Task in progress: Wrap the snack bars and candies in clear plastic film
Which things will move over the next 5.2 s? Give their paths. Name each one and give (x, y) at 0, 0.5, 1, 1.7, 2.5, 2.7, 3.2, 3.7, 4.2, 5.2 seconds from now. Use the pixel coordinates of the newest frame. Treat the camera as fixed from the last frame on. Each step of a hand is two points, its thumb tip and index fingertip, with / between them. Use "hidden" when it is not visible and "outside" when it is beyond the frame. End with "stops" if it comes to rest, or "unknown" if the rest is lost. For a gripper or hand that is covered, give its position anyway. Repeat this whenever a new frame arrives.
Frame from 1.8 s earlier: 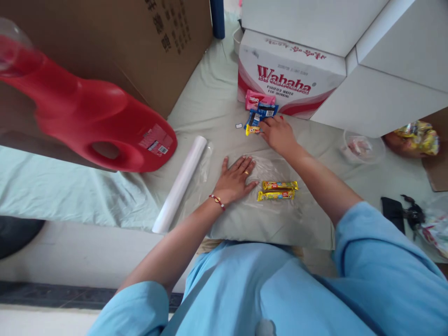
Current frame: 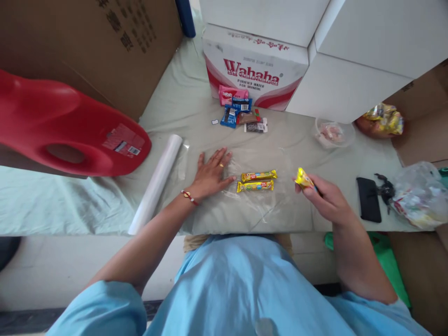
yellow snack bar: (306, 181) (256, 178) (257, 172) (249, 181) (253, 183) (253, 184) (254, 184) (255, 184) (260, 181) (260, 181)
clear plastic film sheet: (258, 179) (258, 179) (258, 179) (258, 179) (258, 179) (258, 179) (258, 179) (258, 179) (260, 192) (263, 176)
left hand: (234, 176)/(232, 154) (223, 191)/(237, 173) (232, 182)/(237, 182) (229, 192)/(223, 203) (229, 189)/(232, 180) (231, 189)/(231, 176) (228, 188)/(238, 181) (216, 178)/(219, 163) (224, 205)/(231, 199) (245, 188)/(235, 162)
right hand: (300, 193)/(288, 185) (254, 182)/(250, 172) (257, 176)/(252, 170) (248, 188)/(243, 175) (254, 193)/(251, 176) (256, 193)/(252, 178) (258, 193)/(254, 179) (257, 192)/(253, 176) (273, 228)/(269, 220) (276, 172)/(276, 175)

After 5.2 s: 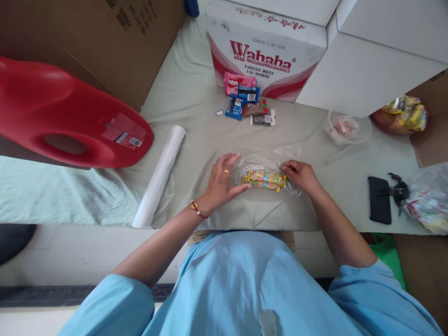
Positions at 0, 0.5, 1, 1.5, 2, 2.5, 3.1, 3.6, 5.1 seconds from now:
clear plastic film sheet: (268, 172) (268, 171) (268, 171) (266, 174) (265, 173) (266, 172) (266, 168) (264, 168) (261, 165)
left hand: (250, 184)/(239, 156) (245, 159)/(245, 164) (240, 155)/(238, 163) (241, 155)/(237, 164) (244, 160)/(240, 157) (234, 160)/(232, 150) (237, 161)/(239, 161) (237, 166)/(242, 165) (240, 168)/(244, 166)
right hand: (282, 168)/(282, 171) (286, 168)/(287, 172) (287, 157)/(283, 158) (253, 163)/(251, 166) (249, 150)/(252, 151) (263, 149)/(262, 147) (249, 141)/(257, 144) (236, 149)/(239, 150) (237, 146)/(238, 146)

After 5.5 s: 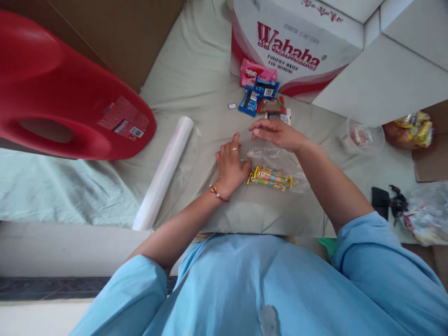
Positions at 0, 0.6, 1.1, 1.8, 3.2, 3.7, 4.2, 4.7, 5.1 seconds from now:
yellow snack bar: (273, 175) (273, 175) (270, 176) (263, 178) (260, 176) stops
pair of yellow snack bars: (270, 181) (270, 181) (263, 180) (258, 182) stops
clear plastic film sheet: (276, 168) (274, 170) (270, 174) (258, 177) stops
left hand: (249, 159)/(239, 134) (251, 158)/(252, 155) (247, 167)/(250, 163) (232, 177)/(233, 162) (225, 169)/(220, 167) (224, 176)/(219, 181) (229, 174)/(229, 159) (223, 163)/(224, 167) (229, 170)/(229, 156)
right hand: (254, 135)/(250, 133) (268, 156)/(266, 157) (277, 179)/(267, 173) (270, 177)/(259, 171) stops

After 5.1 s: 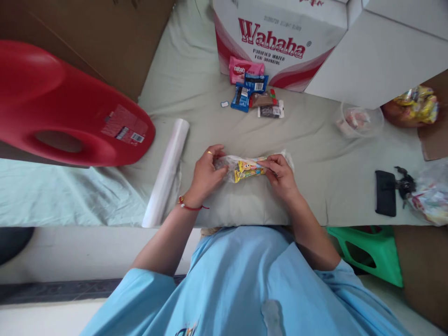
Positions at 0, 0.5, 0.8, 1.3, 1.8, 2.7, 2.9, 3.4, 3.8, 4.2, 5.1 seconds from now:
left hand: (225, 165)/(225, 152) (222, 157)/(221, 159) (228, 161)/(226, 149) (224, 155)/(223, 157) (225, 163)/(228, 151) (214, 144)/(209, 146) (232, 155)/(218, 147) (221, 156)/(214, 156) (207, 152)/(210, 163) (232, 167)/(228, 177) (213, 157)/(214, 161)

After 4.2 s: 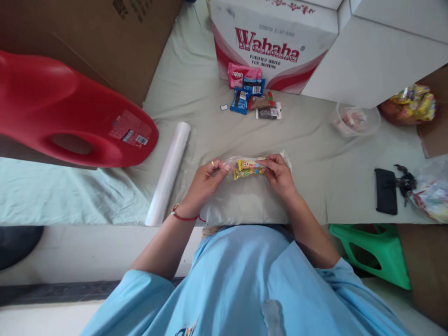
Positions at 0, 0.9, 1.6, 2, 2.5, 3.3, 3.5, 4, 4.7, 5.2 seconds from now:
yellow snack bar: (253, 165) (253, 165) (254, 167) (254, 166) (256, 166) (263, 164) (263, 164) (262, 165) (249, 162) (252, 162)
pair of yellow snack bars: (250, 172) (250, 172) (251, 173) (252, 173) (253, 173) (263, 168) (263, 169) (262, 170) (247, 165) (249, 166)
clear plastic film sheet: (253, 166) (253, 168) (257, 168) (258, 167) (259, 167) (267, 165) (268, 166) (266, 167) (250, 162) (251, 163)
left hand: (231, 166)/(227, 175) (213, 157)/(214, 161) (227, 162)/(226, 164) (224, 168)/(231, 167) (232, 158)/(225, 158) (255, 182)/(256, 161) (253, 180)/(256, 160) (255, 180)/(256, 160) (257, 183)/(260, 171) (229, 180)/(238, 176)
right hand: (264, 169)/(254, 163) (266, 170)/(255, 164) (263, 174)/(253, 169) (263, 173)/(253, 168) (263, 173)/(252, 168) (273, 171)/(269, 158) (294, 160)/(294, 156) (286, 159)/(287, 162) (252, 159)/(251, 160) (245, 173)/(246, 160)

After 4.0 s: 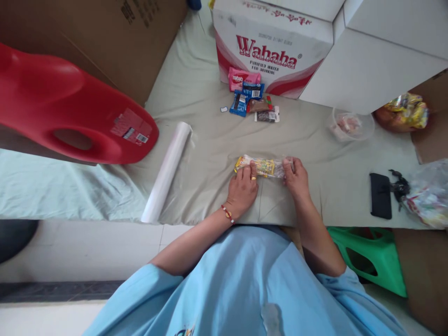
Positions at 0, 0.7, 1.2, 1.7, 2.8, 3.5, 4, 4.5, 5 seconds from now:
yellow snack bar: (258, 166) (246, 162) (248, 163) (249, 172) (341, 117) stops
pair of yellow snack bars: (258, 171) (244, 165) (245, 166) (256, 170) (347, 117) (350, 115) stops
clear plastic film sheet: (262, 168) (247, 162) (248, 164) (252, 171) (344, 117) stops
roll of plastic film: (167, 172) (167, 172) (167, 172) (167, 172) (167, 172) (168, 167) (211, 152) (235, 170) (231, 170)
left hand: (252, 181)/(254, 162) (254, 184)/(257, 172) (226, 180)/(235, 176) (250, 183)/(245, 168) (223, 205)/(219, 202) (168, 183)/(160, 183) (215, 185)/(205, 186) (240, 190)/(233, 188) (240, 186)/(227, 184)
right hand: (283, 161)/(283, 164) (250, 160)/(248, 161) (242, 173)/(244, 161) (259, 154)/(256, 165) (348, 111)/(353, 113) (309, 158)/(308, 159) (256, 161)/(243, 163) unknown

